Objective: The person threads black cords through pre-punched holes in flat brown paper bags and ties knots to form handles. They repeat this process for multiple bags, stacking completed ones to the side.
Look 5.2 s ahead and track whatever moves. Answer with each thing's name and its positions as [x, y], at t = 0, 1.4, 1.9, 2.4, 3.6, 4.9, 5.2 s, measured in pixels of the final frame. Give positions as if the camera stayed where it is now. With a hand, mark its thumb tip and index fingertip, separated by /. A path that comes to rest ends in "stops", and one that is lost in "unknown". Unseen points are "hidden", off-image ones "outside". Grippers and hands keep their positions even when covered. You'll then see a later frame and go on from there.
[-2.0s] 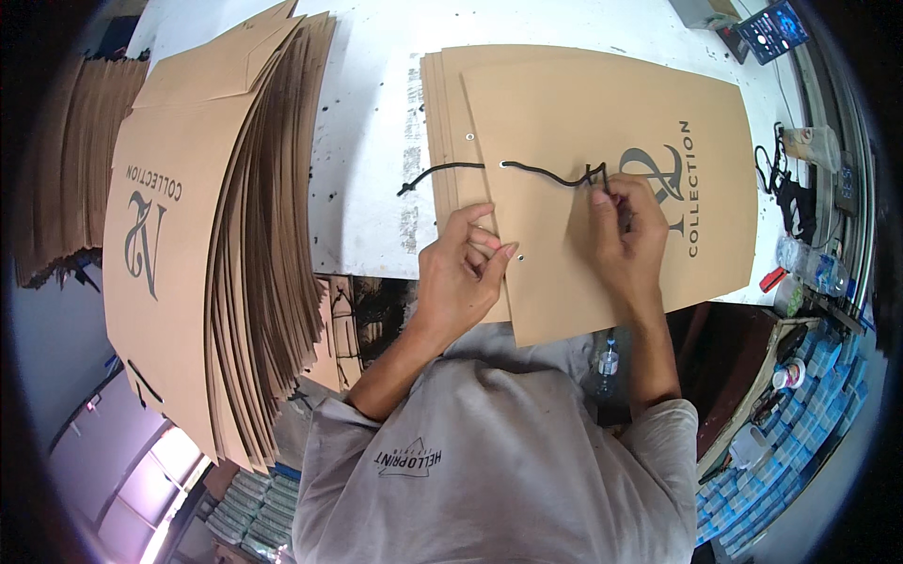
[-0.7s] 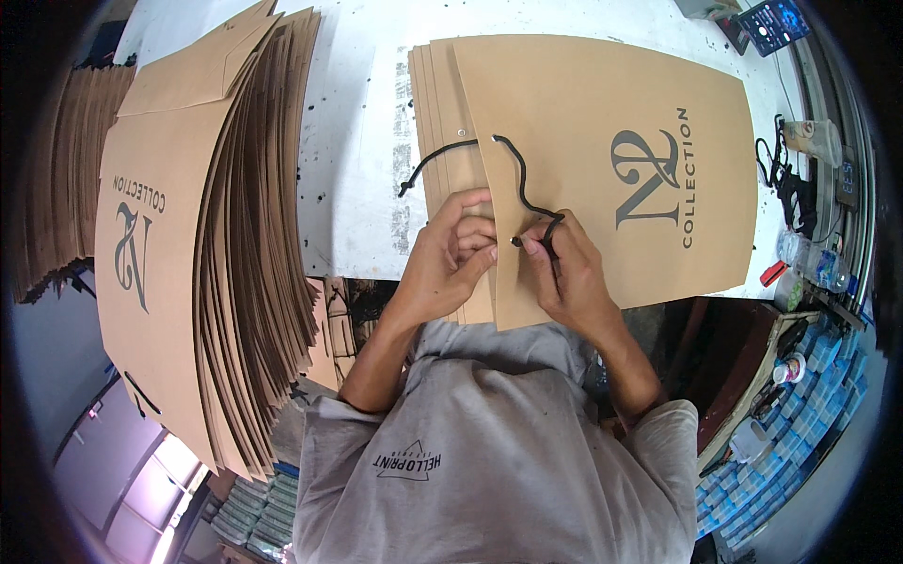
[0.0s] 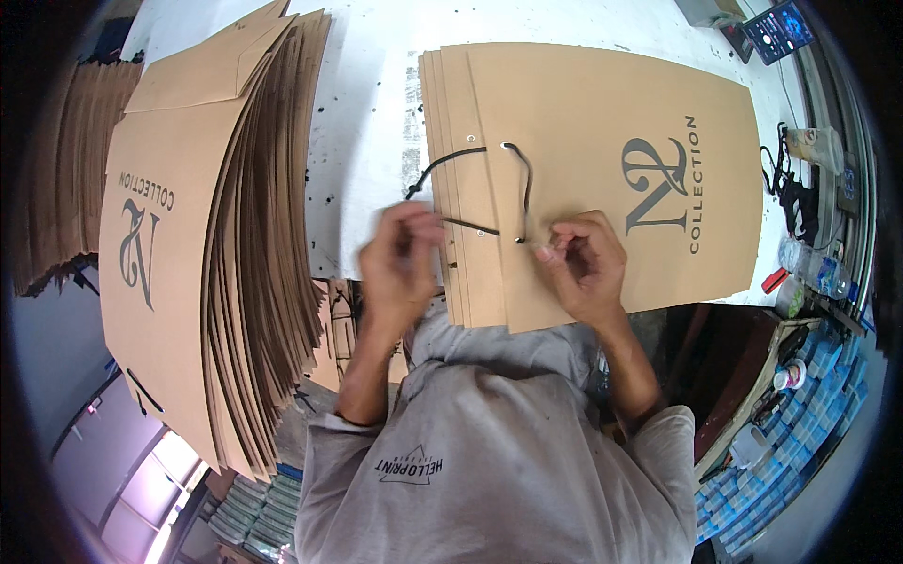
brown paper bag with logo: [618, 180] [618, 180] [618, 180] [671, 208] [589, 185] [581, 181] [582, 179]
black handle cord: [528, 183] [511, 181] [504, 178] [495, 204] [490, 315] stops
black handle cord: hidden hidden hidden [746, 164] [542, 167] [522, 182] [503, 167]
left hand: [430, 233]/[418, 206] [498, 244]/[503, 234] [460, 282]/[444, 253] [488, 337]/[493, 317] [461, 193]/[435, 160] [462, 188]/[457, 167] [413, 203]/[410, 182]
right hand: [543, 244]/[558, 231] [522, 239]/[513, 232] [500, 265]/[502, 231] [742, 175]/[753, 167] [526, 167]/[521, 155] [487, 177]/[490, 174] [482, 185]/[478, 172]

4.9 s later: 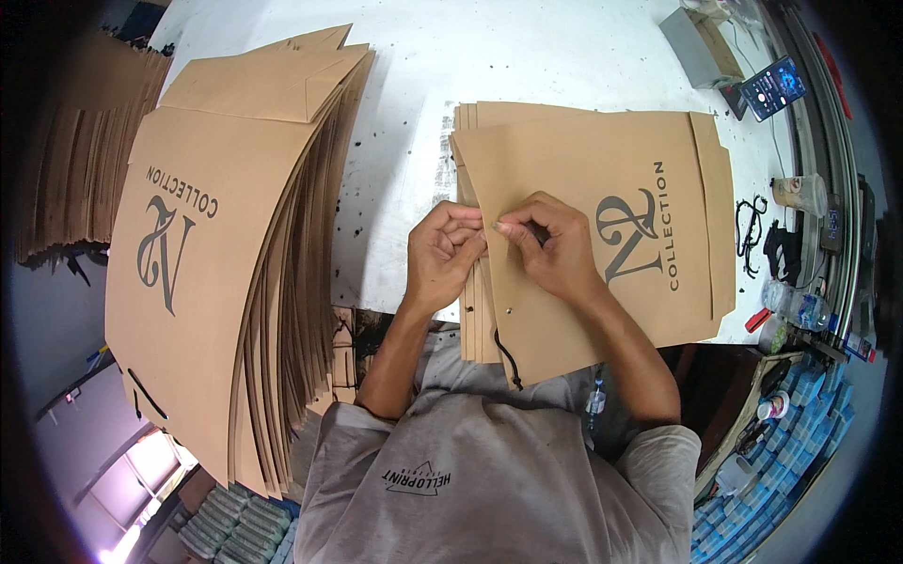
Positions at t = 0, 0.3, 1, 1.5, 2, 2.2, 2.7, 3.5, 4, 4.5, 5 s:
brown paper bag with logo: [593, 237] [594, 236] [594, 236] [594, 236] [594, 236] [594, 236] [598, 229] [603, 228] [611, 223] stops
black handle cord: [536, 233] [521, 218] [521, 238] [532, 245] [479, 229] [545, 216] [551, 184] [557, 190] [539, 236] [532, 241] [510, 225]
left hand: [484, 234]/[481, 215] [439, 244]/[439, 225] [477, 245]/[468, 227] [486, 236]/[489, 223] [429, 246]/[422, 238] [472, 282]/[458, 259] [498, 287]/[502, 259] [512, 298]/[517, 261] [422, 275]/[415, 254] [506, 307]/[507, 278] [486, 285]/[481, 277]
right hand: [509, 227]/[511, 224] [504, 233]/[502, 222] [495, 234]/[491, 220] [501, 231]/[492, 227] [497, 249]/[498, 233] [576, 317]/[582, 308] [545, 302]/[545, 296] [534, 295]/[544, 295] [552, 287]/[568, 271] [508, 327]/[509, 321] [508, 286]/[503, 281]

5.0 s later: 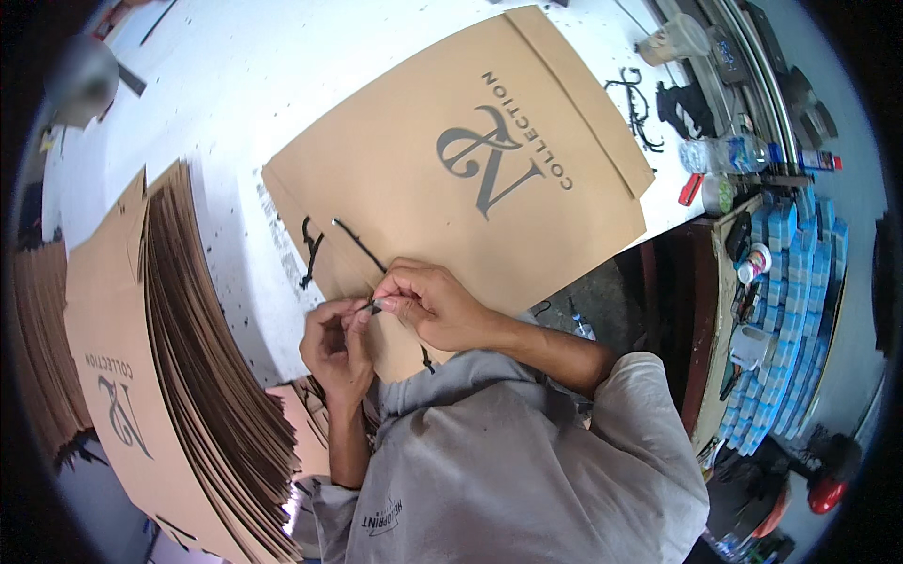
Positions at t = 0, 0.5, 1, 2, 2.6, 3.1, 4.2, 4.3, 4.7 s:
brown paper bag with logo: [459, 186] [459, 186] [454, 192] [88, 463] [146, 439] stops
black handle cord: [361, 245] [352, 249] [338, 281] outside [209, 561] stops
brown paper bag with logo: hidden hidden hidden [458, 191] [458, 191] [464, 192] [479, 194] stops
black handle cord: hidden hidden hidden [641, 134] [601, 166] [483, 198] [441, 218] [440, 219] [369, 199]
left hand: [365, 312]/[354, 308] [343, 346]/[346, 345] [308, 327]/[298, 314] outside [321, 339]/[303, 328] [338, 234]/[309, 226] [318, 276]/[309, 259] [325, 273]/[321, 250] [350, 248]/[345, 224]
right hand: [386, 302]/[379, 300] [375, 322]/[368, 311] [461, 248]/[477, 194] [648, 132]/[644, 134] [582, 155]/[576, 161] [380, 220]/[379, 214] [357, 245]/[346, 233] [359, 251]/[342, 239] [348, 292]/[327, 286]

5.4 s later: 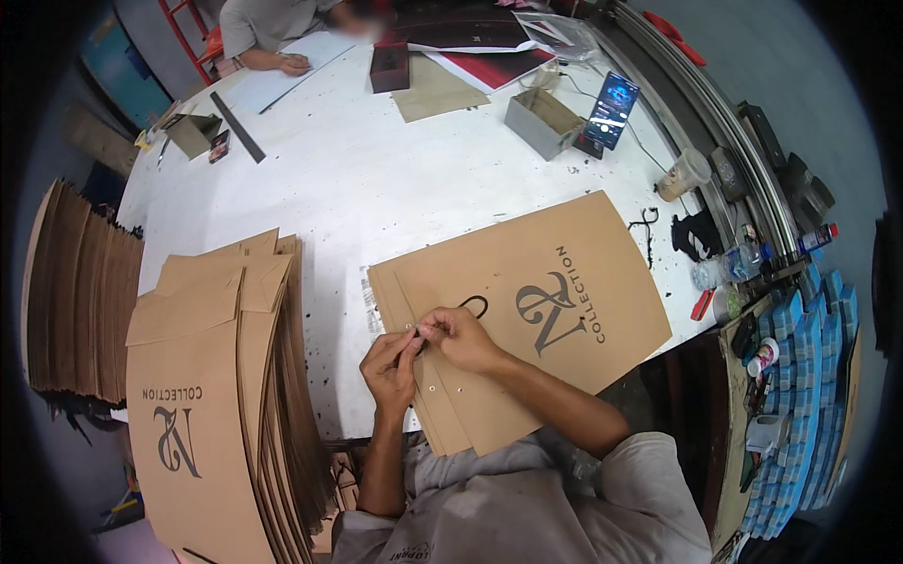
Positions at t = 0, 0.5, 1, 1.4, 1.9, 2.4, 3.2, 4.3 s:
black handle cord: [468, 302] [454, 306] [443, 315] [444, 315] [445, 315] [454, 326] [447, 333] [435, 329]
left hand: [410, 341]/[411, 329] [380, 381]/[382, 375] [454, 386]/[432, 366] [439, 378]/[440, 362] [451, 389]/[443, 364] [410, 392]/[401, 383] [385, 396]/[385, 395] [420, 375]/[417, 371]
right hand: [417, 329]/[415, 332] [416, 342]/[412, 333] [469, 333]/[464, 325] [476, 379]/[476, 373] [472, 379]/[467, 365] [464, 382]/[459, 362] [457, 372]/[462, 358] [439, 374]/[438, 373]

